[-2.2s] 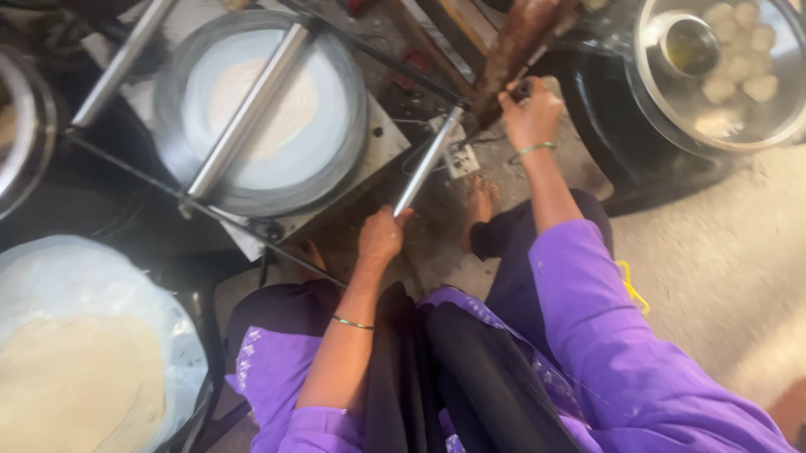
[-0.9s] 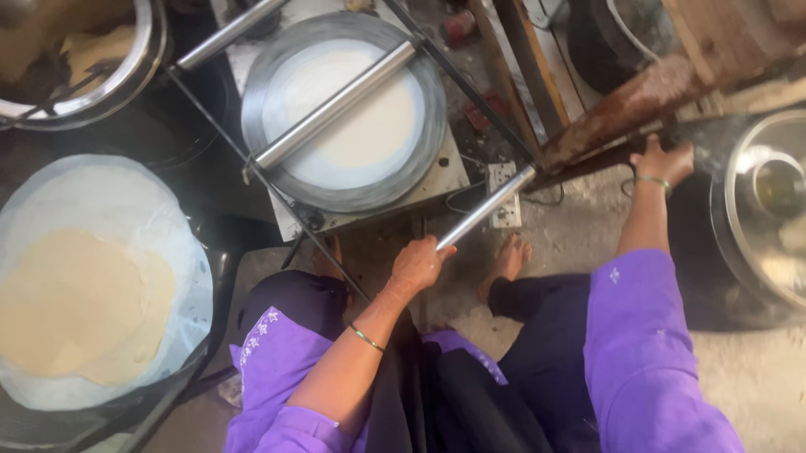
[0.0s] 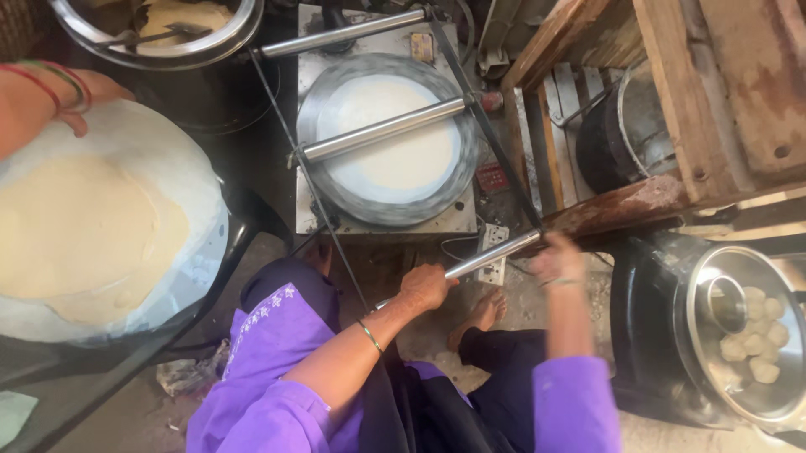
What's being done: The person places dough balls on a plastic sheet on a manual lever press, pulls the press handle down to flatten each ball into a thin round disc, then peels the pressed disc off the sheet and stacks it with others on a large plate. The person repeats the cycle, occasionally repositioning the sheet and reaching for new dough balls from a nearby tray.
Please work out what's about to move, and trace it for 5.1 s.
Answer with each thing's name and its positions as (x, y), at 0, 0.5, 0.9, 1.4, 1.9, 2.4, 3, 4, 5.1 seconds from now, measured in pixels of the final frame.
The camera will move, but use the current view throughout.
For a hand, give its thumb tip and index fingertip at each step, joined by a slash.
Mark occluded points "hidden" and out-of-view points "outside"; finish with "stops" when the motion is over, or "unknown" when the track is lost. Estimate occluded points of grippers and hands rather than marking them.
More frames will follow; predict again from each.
left hand: (458, 283)/(439, 282) (423, 231)/(410, 228) (320, 220)/(296, 217) (320, 208)/(318, 202) (323, 205)/(318, 204) (326, 205)/(319, 203) (347, 201)/(341, 177) (409, 188)/(402, 181) (416, 193)/(409, 188)
right hand: (553, 229)/(543, 234) (477, 233)/(470, 243) (475, 229)/(470, 236) (482, 218)/(475, 223) (484, 220)/(479, 225) (486, 220)/(483, 227) (527, 209)/(545, 204) (464, 138)/(465, 144) (470, 149)/(458, 151)

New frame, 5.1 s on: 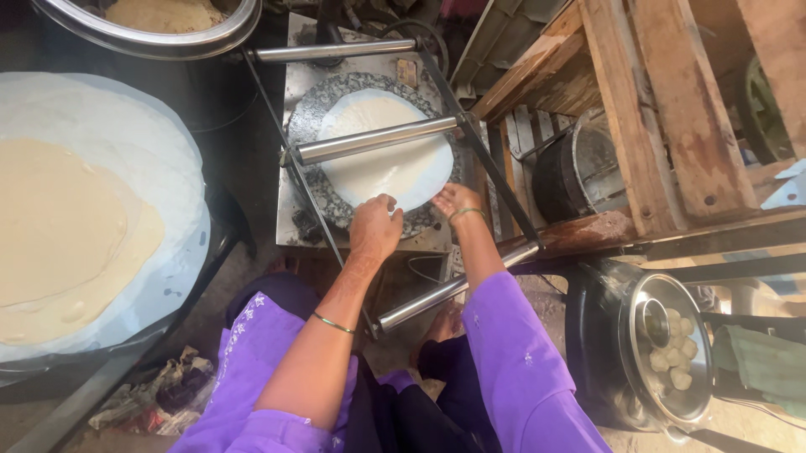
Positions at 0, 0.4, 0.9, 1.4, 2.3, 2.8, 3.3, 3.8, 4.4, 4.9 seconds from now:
round translucent plastic sheet: (385, 151) (387, 146) (412, 193) (442, 212) (443, 173) (430, 203) (447, 195) (455, 210) (395, 196) (389, 139)
round translucent plastic sheet: hidden hidden (412, 195) (476, 216) (436, 175) (402, 206) (446, 199) (507, 214) (494, 111) (96, 131)
thin round dough disc: (378, 148) (382, 144) (406, 191) (453, 215) (425, 167) (402, 197) (452, 194) (504, 214) (470, 140) (66, 139)
left hand: (399, 212)/(392, 206) (398, 208)/(391, 203) (447, 229)/(432, 210) (423, 193)/(430, 203) (455, 208)/(445, 200) (454, 218)/(437, 211) (465, 245)/(457, 221) (431, 219)/(430, 203) (367, 182)/(371, 185) (378, 180)/(378, 178)
right hand: (446, 173)/(435, 174) (444, 173)/(438, 174) (469, 210)/(461, 210) (514, 197)/(505, 200) (501, 190)/(491, 189) (468, 223)/(456, 211) (472, 227)/(456, 211) (530, 235)/(512, 214) (554, 48)/(538, 50) (242, 73)/(238, 80)

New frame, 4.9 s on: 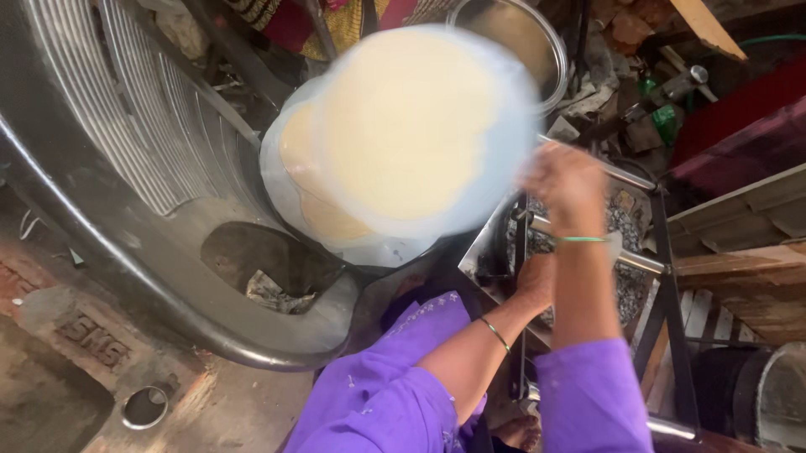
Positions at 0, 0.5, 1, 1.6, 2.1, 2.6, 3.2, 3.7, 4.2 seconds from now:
round translucent plastic sheet: (609, 249) (637, 298) (599, 309) (581, 257) (564, 247) (579, 259) stops
round translucent plastic sheet: (422, 130) (327, 161) stops
thin round dough disc: (407, 126) (321, 160) stops
left hand: (564, 272)/(562, 270) (584, 276)/(576, 277) (552, 282)/(542, 280) (538, 271)/(512, 251) (507, 266)/(497, 249) (532, 297)/(523, 283) (465, 225)/(464, 219) (440, 228)/(438, 228) (429, 218)/(434, 219)
right hand: (559, 150)/(551, 153) (667, 349)/(699, 363) (614, 377)/(614, 365) (569, 304)/(564, 302) outside/(664, 449) outside (554, 381)/(554, 374) (581, 395)/(581, 387) (582, 395)/(582, 385)

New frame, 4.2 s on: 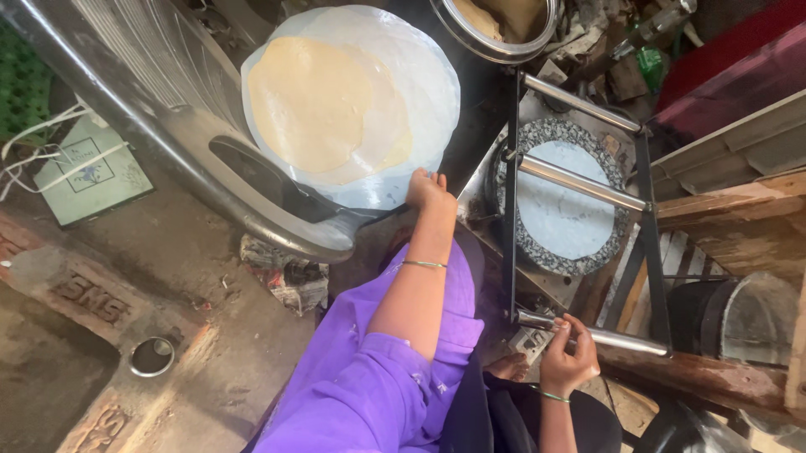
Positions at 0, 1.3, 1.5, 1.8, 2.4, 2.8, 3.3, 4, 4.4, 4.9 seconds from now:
round translucent plastic sheet: (315, 106) (315, 106) (315, 106) (315, 106) (315, 106) (310, 111) (333, 102) (320, 94) (321, 92) (324, 100)
thin round dough disc: (306, 106) (306, 106) (306, 106) (306, 106) (306, 106) (309, 110) (329, 99) (318, 91) (319, 90) (322, 98)
stack of round white plastic sheets: (416, 101) (416, 101) (416, 101) (416, 101) (418, 84) (421, 79) (449, 73) (440, 93) (447, 109) (682, 160)
left hand: (419, 166)/(424, 168) (387, 156)/(398, 158) (367, 147)/(384, 141) (351, 140)/(368, 148) (338, 137)/(351, 119) (391, 129)/(376, 106) (363, 105)/(362, 87) (345, 109)/(352, 89) (340, 110)/(352, 88) (373, 149)/(392, 133)
right hand: (568, 322)/(567, 314) (567, 314)/(567, 307) (527, 254)/(533, 242) (444, 142)/(472, 137) (419, 129)/(420, 129) (427, 130)/(429, 121) (458, 128)/(464, 119) (433, 149)/(446, 150) (482, 160)/(493, 159) (630, 251)/(650, 243)

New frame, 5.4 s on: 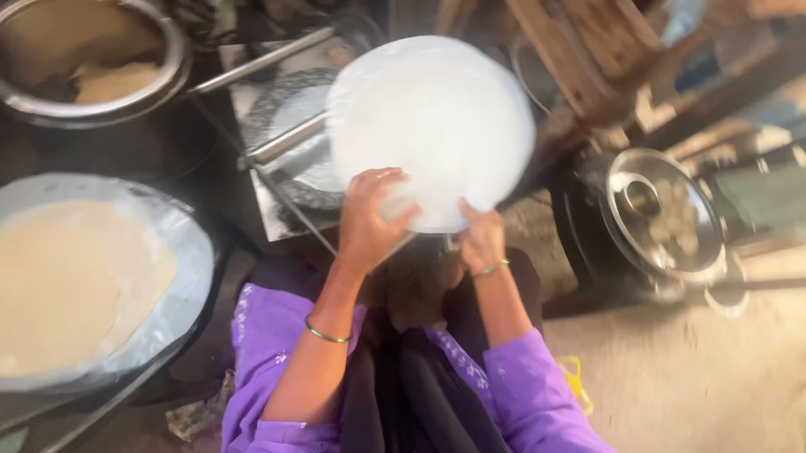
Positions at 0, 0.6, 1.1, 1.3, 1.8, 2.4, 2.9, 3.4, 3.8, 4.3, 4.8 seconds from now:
stack of round white plastic sheets: (431, 132) (445, 198) (451, 206) (492, 177) (764, 322) (667, 302) (668, 315) (696, 322) stops
round translucent plastic sheet: hidden (446, 196) (433, 188) (362, 121) (291, 147) (270, 142) (277, 141) (268, 132) (259, 133) (277, 106) (250, 95)
left hand: (411, 210)/(399, 179) (443, 263)/(443, 262) (389, 216)/(386, 212) (315, 197)/(313, 203) (240, 201)/(228, 198) (238, 208)/(242, 208) (251, 211)/(258, 210) (249, 208)/(249, 199) (236, 207)/(234, 201) (266, 181)/(262, 179) (259, 185)/(258, 180)
right hand: (461, 202)/(462, 191) (464, 244)/(456, 237) (456, 240)/(454, 231) (513, 238)/(512, 231) (790, 397)/(799, 384) (677, 348)/(683, 346) (668, 371)/(656, 370) (619, 208)/(631, 205) (623, 183)/(622, 201) (547, 130)/(522, 136) (321, 163)/(339, 137)

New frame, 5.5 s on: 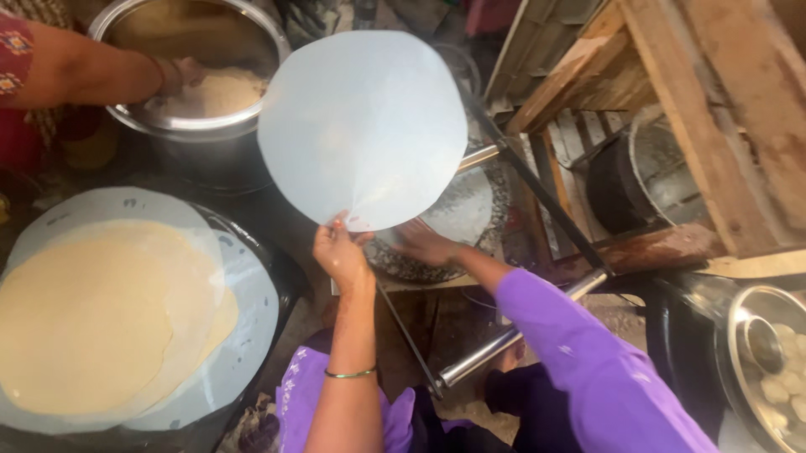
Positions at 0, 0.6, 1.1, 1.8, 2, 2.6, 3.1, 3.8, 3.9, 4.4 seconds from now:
round translucent plastic sheet: (363, 131) (463, 205) (444, 213) (377, 164) (377, 164) (382, 141) (339, 131) (363, 132) stops
small dough ball: hidden hidden hidden (743, 381) (741, 378) (769, 371) (443, 195) (420, 199) stops
left hand: (337, 219)/(344, 213) (384, 229)/(386, 230) (369, 233)/(373, 234) (320, 203)/(313, 188) (323, 203)/(316, 188) (332, 217)/(334, 207) (330, 218)/(330, 210) (352, 220)/(355, 210) stops
right hand: (393, 244)/(392, 209) (426, 273)/(447, 220) (388, 274)/(411, 213) (731, 370)/(757, 385) (723, 366)/(754, 378) (784, 377)/(774, 360) (432, 212)/(438, 181) (404, 229)/(421, 188) (407, 232)/(418, 190) (397, 210)/(416, 175)

